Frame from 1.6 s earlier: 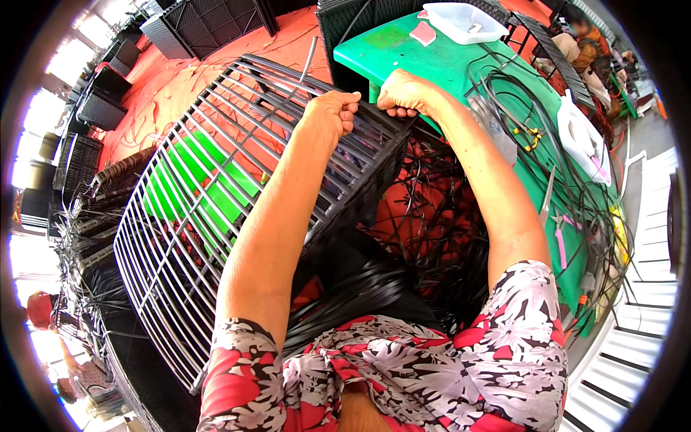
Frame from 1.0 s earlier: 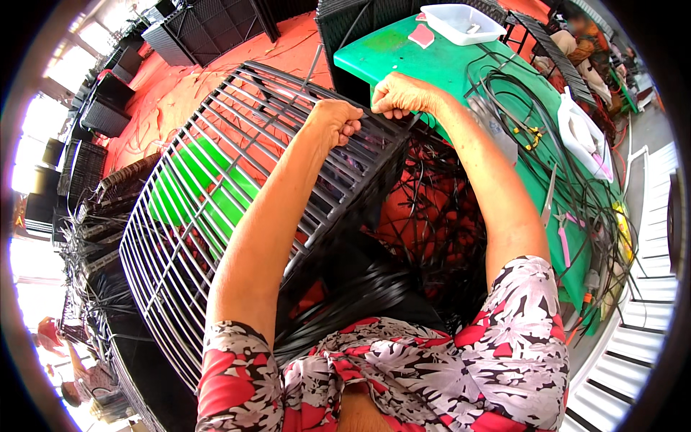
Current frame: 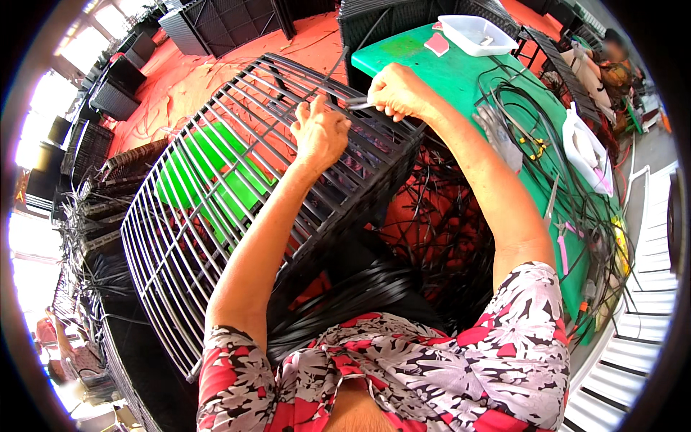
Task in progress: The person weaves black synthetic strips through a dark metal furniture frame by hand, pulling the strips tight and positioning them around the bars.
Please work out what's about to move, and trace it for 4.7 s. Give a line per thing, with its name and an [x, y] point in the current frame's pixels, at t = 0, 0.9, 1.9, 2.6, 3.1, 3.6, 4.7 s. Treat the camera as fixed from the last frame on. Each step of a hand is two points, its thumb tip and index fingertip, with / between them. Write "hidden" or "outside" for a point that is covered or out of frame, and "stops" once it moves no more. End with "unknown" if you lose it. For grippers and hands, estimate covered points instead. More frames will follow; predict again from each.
black synthetic weaving strip: [360, 102] [366, 121] [341, 120] [330, 143] [327, 146] [327, 148] [299, 162]
black synthetic weaving strip: [360, 107] [366, 125] [341, 125] [330, 148] [327, 150] [327, 152] [300, 166]
left hand: [345, 125]/[346, 122] [362, 130]/[360, 122] [334, 139]/[332, 135] [325, 164]/[321, 152] [326, 164]/[314, 149] [323, 158]/[317, 149] [299, 174]/[297, 172]
right hand: [371, 98]/[376, 106] [375, 114]/[370, 113] [341, 123]/[337, 118] [340, 142]/[344, 142] [343, 141]/[349, 143] [334, 146]/[333, 143] [304, 165]/[302, 164]

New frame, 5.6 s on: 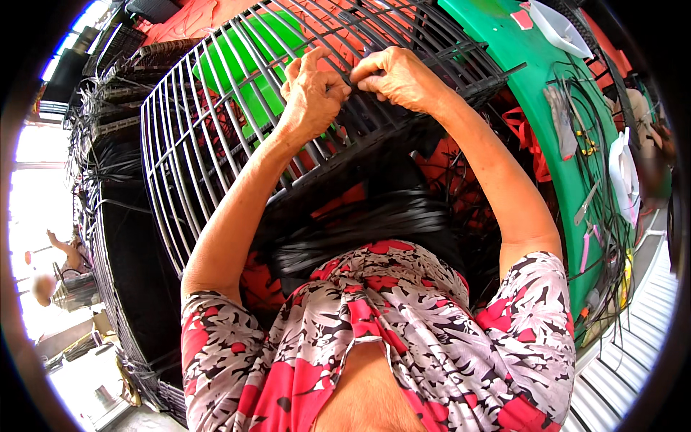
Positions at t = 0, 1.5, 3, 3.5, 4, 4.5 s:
black synthetic weaving strip: [353, 84] [397, 82] [334, 102] [293, 112] [274, 116] [274, 118]
black synthetic weaving strip: [353, 89] [398, 86] [336, 106] [296, 116] [277, 119] [278, 122]
left hand: [346, 92]/[346, 89] [298, 146]/[299, 139] [242, 179]/[243, 166] [206, 189]/[205, 182] [198, 194]/[197, 192] [202, 203]/[200, 186]
right hand: [360, 88]/[355, 86] [309, 132]/[306, 124] [248, 168]/[249, 160] [214, 174]/[219, 169] [201, 178]/[196, 171] [205, 177]/[208, 169]

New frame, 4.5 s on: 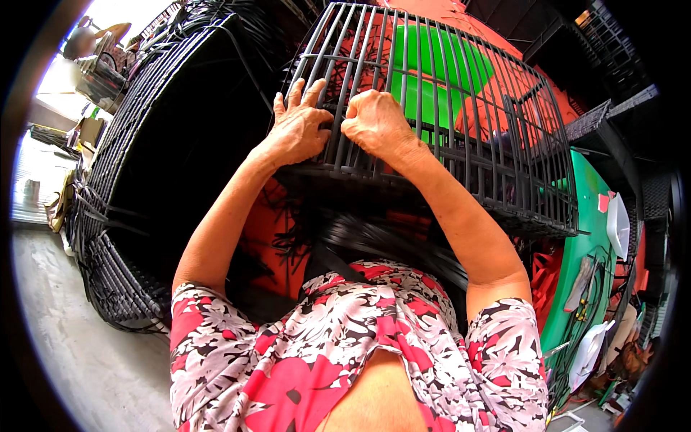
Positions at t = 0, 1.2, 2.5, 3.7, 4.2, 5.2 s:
black synthetic weaving strip: [432, 134] [424, 131] [356, 142] [363, 167] [367, 168] [375, 166]
black synthetic weaving strip: [432, 138] [424, 136] [356, 146] [363, 171] [367, 171] [375, 170]
left hand: [320, 135]/[328, 121] [305, 128]/[315, 115] [300, 147]/[301, 139] [315, 176]/[315, 174] [316, 170]/[312, 172] [300, 154]/[305, 152]
right hand: [349, 122]/[353, 118] [331, 114]/[332, 115] [289, 129]/[293, 127] [309, 150]/[307, 139] [329, 160]/[326, 152] [315, 160]/[320, 157]

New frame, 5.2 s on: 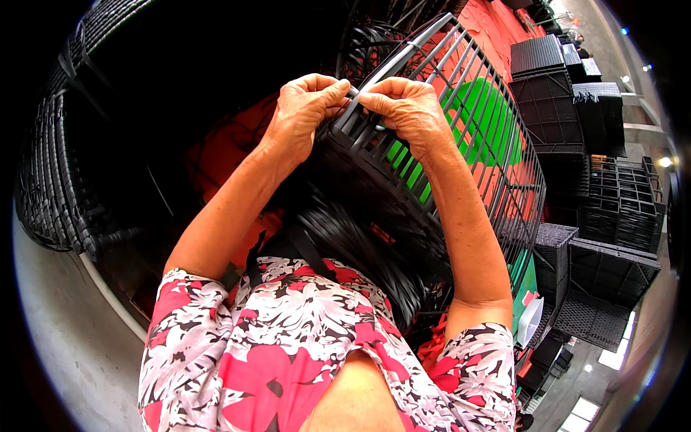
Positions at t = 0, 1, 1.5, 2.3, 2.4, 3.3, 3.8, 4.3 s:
black synthetic weaving strip: [408, 140] [376, 111] [364, 102] [363, 102] [364, 103] [381, 106] [376, 107] [396, 120]
black synthetic weaving strip: [406, 144] [373, 114] [361, 105] [361, 107] [362, 108] [378, 111] [374, 110] [394, 125]
left hand: [344, 82]/[344, 84] [270, 86]/[288, 109] [349, 83]/[348, 94] [344, 117]/[340, 117] [344, 120]/[343, 115] [329, 117]/[343, 109] [338, 124]/[346, 119] [333, 119]/[345, 112]
right hand: [362, 97]/[363, 98] [355, 131]/[380, 106] [352, 133]/[369, 108] [363, 123]/[368, 99] [365, 123]/[369, 100] [394, 120]/[392, 96] [380, 141]/[365, 130] [409, 138]/[403, 118]

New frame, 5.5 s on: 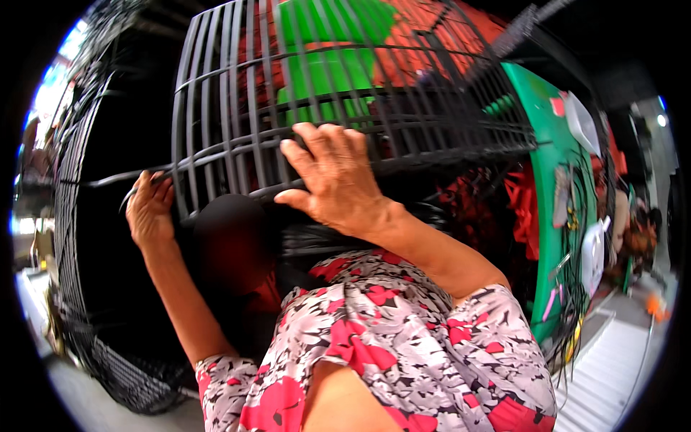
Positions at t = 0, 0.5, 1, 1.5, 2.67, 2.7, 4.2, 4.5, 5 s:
black synthetic weaving strip: [279, 133] [334, 129] [302, 134] [312, 128] [341, 123] [335, 123] [391, 120] [382, 113] [388, 116]
black synthetic weaving strip: [279, 141] [343, 137] [302, 141] [314, 135] [361, 131] [354, 131] [436, 136] [424, 132] [433, 134]
left hand: [143, 172]/[148, 172] [133, 176]/[137, 176] [124, 186]/[136, 182] [192, 143]/[196, 146] [118, 175]/[124, 172] [111, 184]/[117, 181] [171, 130]/[182, 129] [138, 136]/[148, 134] [157, 130]/[166, 129]
right hand: [285, 199]/[294, 143] [376, 156]/[395, 133] [443, 141]/[446, 129] [464, 150]/[462, 133] [442, 152]/[445, 134] [442, 152]/[446, 134] [474, 169]/[482, 155] stops

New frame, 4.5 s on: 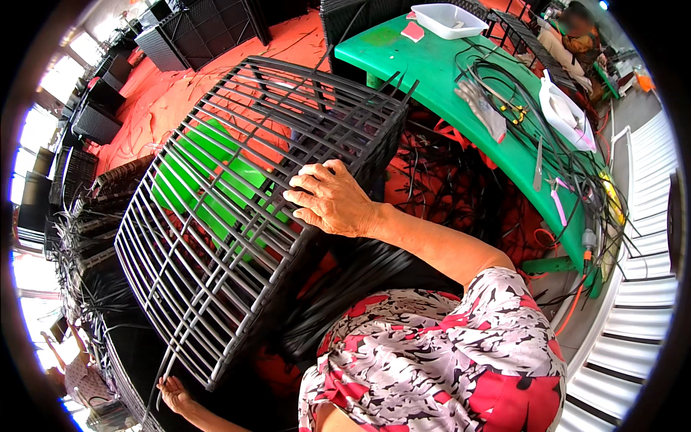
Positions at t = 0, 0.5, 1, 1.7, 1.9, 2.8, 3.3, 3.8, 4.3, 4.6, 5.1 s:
black synthetic weaving strip: [257, 205] [259, 204] [262, 205] [225, 257] [254, 231] [243, 204] [244, 212] [233, 189] [229, 192] [230, 194] [224, 186]
black synthetic weaving strip: [265, 213] [266, 212] [268, 211] [265, 238] stops
left hand: [154, 383]/[158, 377] [159, 372]/[162, 366] [163, 375]/[166, 368] [167, 343]/[166, 340] [171, 343]/[173, 344] [171, 344]/[170, 353] [151, 334]/[155, 338] [141, 320]/[148, 326] [138, 317]/[146, 319] [141, 316]/[151, 321] [156, 320]/[152, 312]
right hand: [298, 215]/[290, 195] [298, 215]/[290, 196] [301, 212]/[293, 192] [403, 82]/[394, 75] [391, 86]/[384, 81] [392, 79]/[394, 76] [353, 63]/[358, 59] [340, 59]/[349, 57] [338, 54]/[344, 54] [343, 54]/[348, 55] [430, 48]/[436, 52]

